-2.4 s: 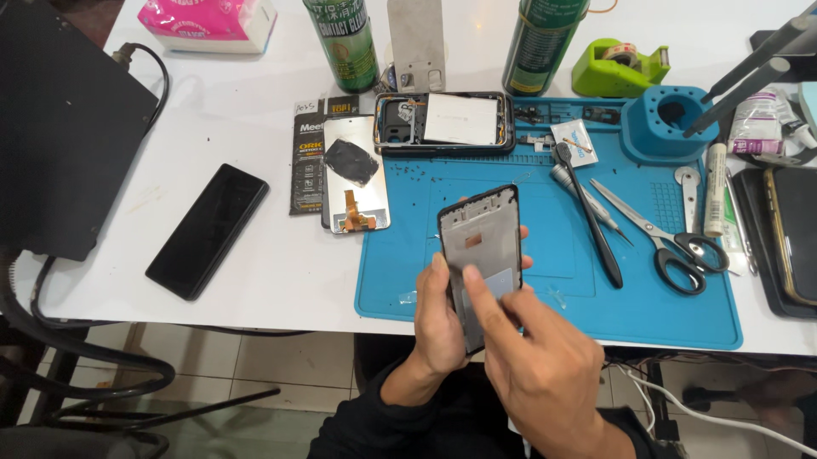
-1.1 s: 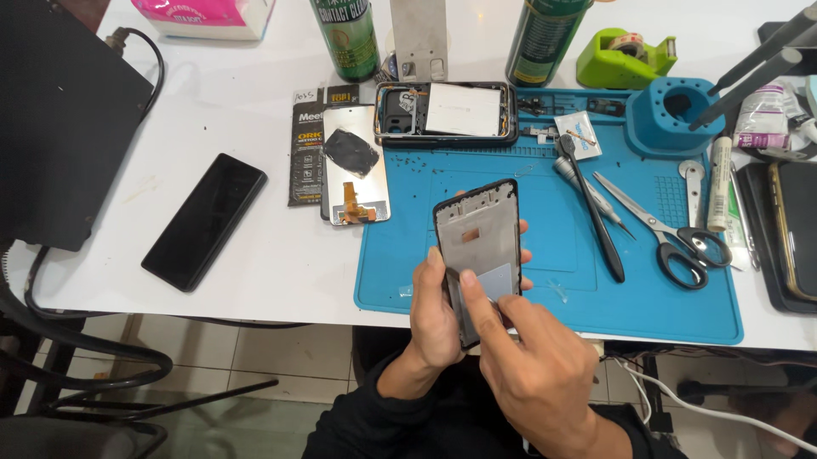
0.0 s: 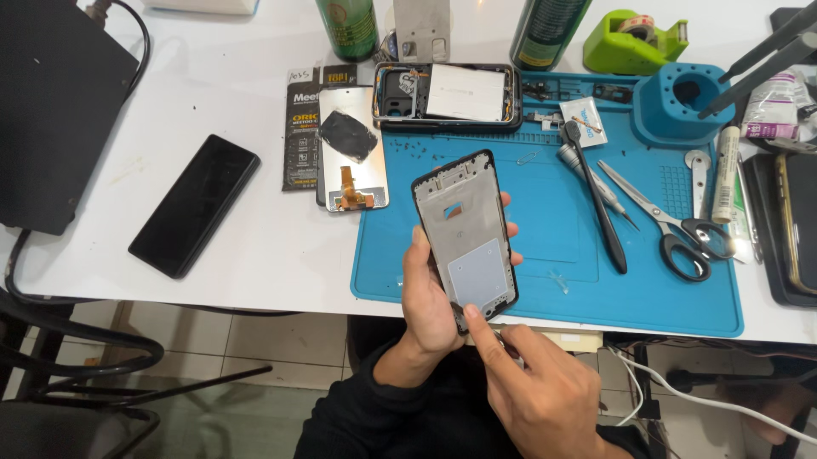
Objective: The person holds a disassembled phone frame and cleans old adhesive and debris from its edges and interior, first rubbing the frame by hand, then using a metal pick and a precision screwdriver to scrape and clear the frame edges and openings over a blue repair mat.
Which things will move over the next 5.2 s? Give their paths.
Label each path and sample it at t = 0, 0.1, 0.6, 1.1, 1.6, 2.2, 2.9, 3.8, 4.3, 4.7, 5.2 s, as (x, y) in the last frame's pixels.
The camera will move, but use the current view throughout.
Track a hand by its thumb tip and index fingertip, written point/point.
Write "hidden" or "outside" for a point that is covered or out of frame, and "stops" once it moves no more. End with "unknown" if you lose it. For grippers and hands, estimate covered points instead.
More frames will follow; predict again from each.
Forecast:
black and silver phone frame: (466, 240) (466, 240) (468, 236) (470, 236) (482, 239) (483, 239) (481, 239) (480, 242) (481, 243) (485, 254) (492, 257)
double-ended metal scraper: (513, 353) (514, 355) (442, 241) (440, 242) (446, 202) (438, 222) (449, 199) (448, 195) (447, 192) (449, 198) (478, 195)
left hand: (416, 225)/(482, 188) (417, 224)/(480, 187) (416, 231)/(483, 190) (417, 231)/(482, 189) (429, 234)/(498, 199) (430, 232)/(493, 195) (427, 240)/(495, 205) (425, 230)/(492, 194) (425, 230)/(495, 193) (431, 243)/(474, 246) (440, 241)/(493, 239)
right hand: (489, 348)/(468, 307) (493, 352)/(471, 310) (468, 284)/(453, 233) (470, 288)/(452, 235) (477, 260)/(461, 205) (473, 271)/(455, 222) (476, 255)/(461, 206) (482, 250)/(457, 195) (483, 242)/(461, 191) (501, 250)/(462, 194) (529, 245)/(474, 188)

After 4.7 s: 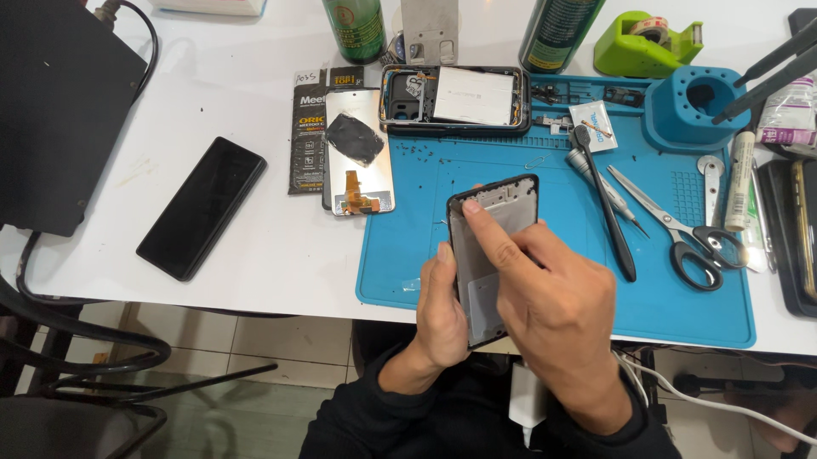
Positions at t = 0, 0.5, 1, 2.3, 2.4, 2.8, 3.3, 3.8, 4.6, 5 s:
double-ended metal scraper: (458, 207) (488, 204) (520, 201) (457, 224) (456, 225) (455, 220) (482, 237) hidden hidden hidden
left hand: (438, 249)/(482, 252) (447, 247)/(501, 246) (443, 247)/(493, 235) (430, 238)/(504, 208) (431, 241)/(500, 205) (433, 246)/(503, 208) (432, 246)/(485, 228) (425, 244)/(488, 195) (428, 244)/(494, 197) (424, 241)/(487, 194)
right hand: (510, 259)/(471, 203) (538, 255)/(484, 197) (529, 214)/(529, 180) (484, 269)/(470, 215) (487, 273)/(468, 218) (481, 273)/(467, 217) (487, 250)/(489, 201) (492, 266)/(463, 203) (497, 281)/(463, 225) (496, 300)/(464, 247)

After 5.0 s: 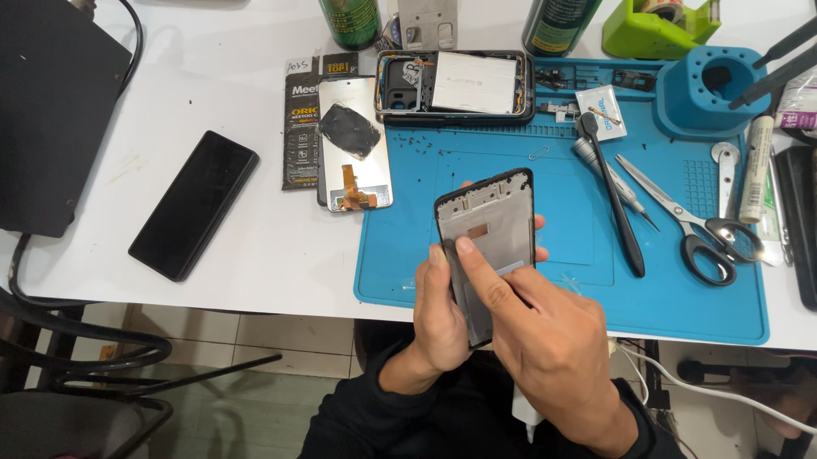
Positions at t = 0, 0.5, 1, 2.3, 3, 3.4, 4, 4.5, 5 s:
black and silver phone frame: (488, 254) (489, 249) (486, 243) (467, 249) (468, 245) (467, 245) (465, 246) (472, 247) (474, 247)
double-ended metal scraper: hidden (449, 249) (448, 237) hidden (515, 251) (517, 251) (514, 251) (535, 243) (526, 253)
left hand: (424, 239)/(490, 188) (433, 249)/(483, 187) (434, 257)/(470, 184) (413, 246)/(464, 207) (419, 245)/(488, 212) (418, 247)/(476, 209) (416, 246)/(482, 204) (422, 251)/(467, 217) (418, 254)/(477, 201)
right hand: (500, 299)/(466, 245) (488, 289)/(466, 241) (478, 277)/(463, 228) (522, 236)/(511, 188) (475, 247)/(454, 199) (477, 247)/(456, 199) (474, 247)/(455, 202) (500, 239)/(478, 190) (482, 250)/(463, 200)

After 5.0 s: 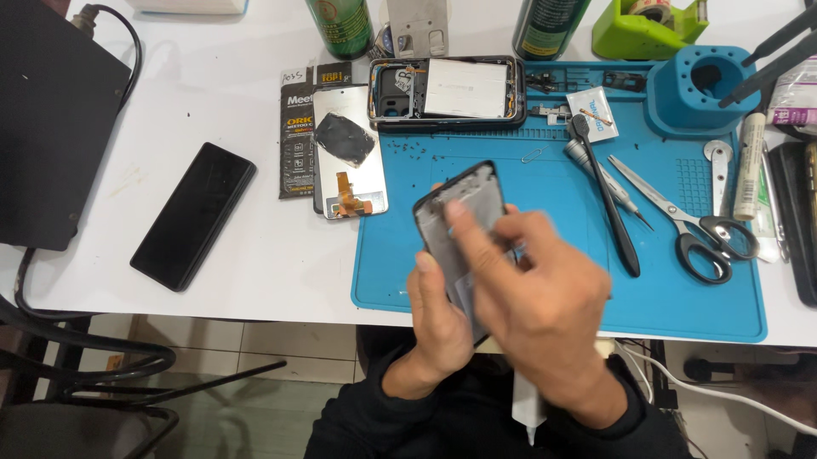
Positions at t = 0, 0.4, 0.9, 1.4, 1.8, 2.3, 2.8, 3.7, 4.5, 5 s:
double-ended metal scraper: (517, 255) (508, 249) (518, 246) (517, 245) (529, 243) (548, 246) (545, 245) (627, 224) (573, 255) (584, 262)
left hand: (412, 258)/(470, 204) (412, 257)/(468, 218) (414, 259)/(470, 209) (414, 263)/(459, 206) (419, 265)/(456, 215) (419, 268)/(441, 203) (415, 270)/(440, 203) (421, 262)/(443, 188) (445, 275)/(468, 208) (435, 272)/(475, 212)
right hand: (474, 253)/(453, 205) (449, 238)/(445, 199) (460, 234)/(454, 193) (457, 231)/(451, 194) (477, 227)/(466, 189) (487, 211)/(490, 188) (483, 213)/(486, 186) (563, 201)/(562, 181) (505, 201)/(496, 176) (514, 202)/(501, 174)

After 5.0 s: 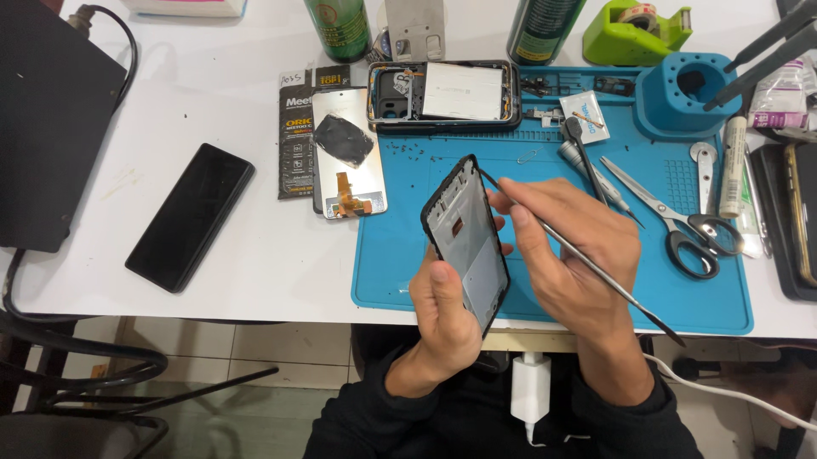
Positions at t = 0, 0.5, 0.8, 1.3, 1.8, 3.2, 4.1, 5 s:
double-ended metal scraper: (581, 256) (595, 254) (600, 264) (601, 282) (600, 292) (587, 320) (602, 324) (588, 334)
right hand: (513, 199)/(500, 172) (522, 200)/(509, 173) (523, 208)/(510, 180) (524, 239)/(509, 214) (521, 234)/(511, 208) (525, 278)/(519, 254) (532, 285)/(522, 262) (522, 285)/(521, 266)

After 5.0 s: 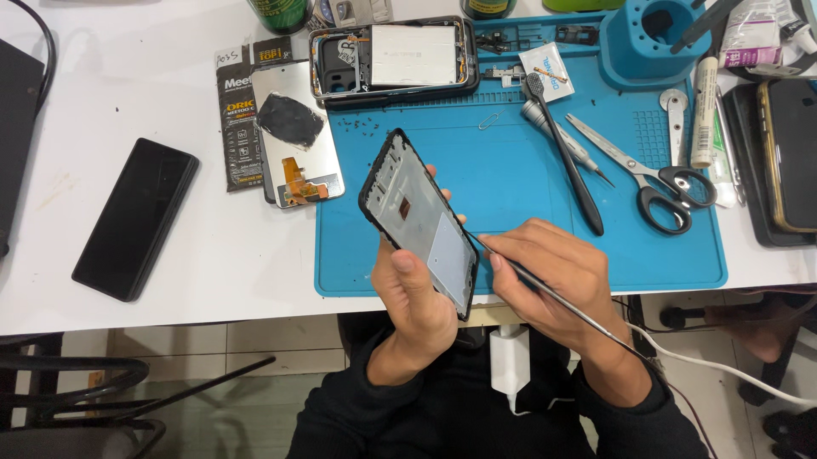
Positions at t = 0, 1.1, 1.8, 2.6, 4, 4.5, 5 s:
double-ended metal scraper: (559, 298) (573, 278) (506, 293) hidden (563, 287) stops
left hand: (400, 256)/(416, 181) (396, 249)/(416, 177) (391, 256)/(404, 181) stops
right hand: (490, 254)/(487, 234) (499, 247)/(484, 228) (468, 252)/(466, 221) (521, 238)/(514, 251) (501, 259)/(486, 241) (500, 265)/(483, 234) (505, 259)/(486, 235)

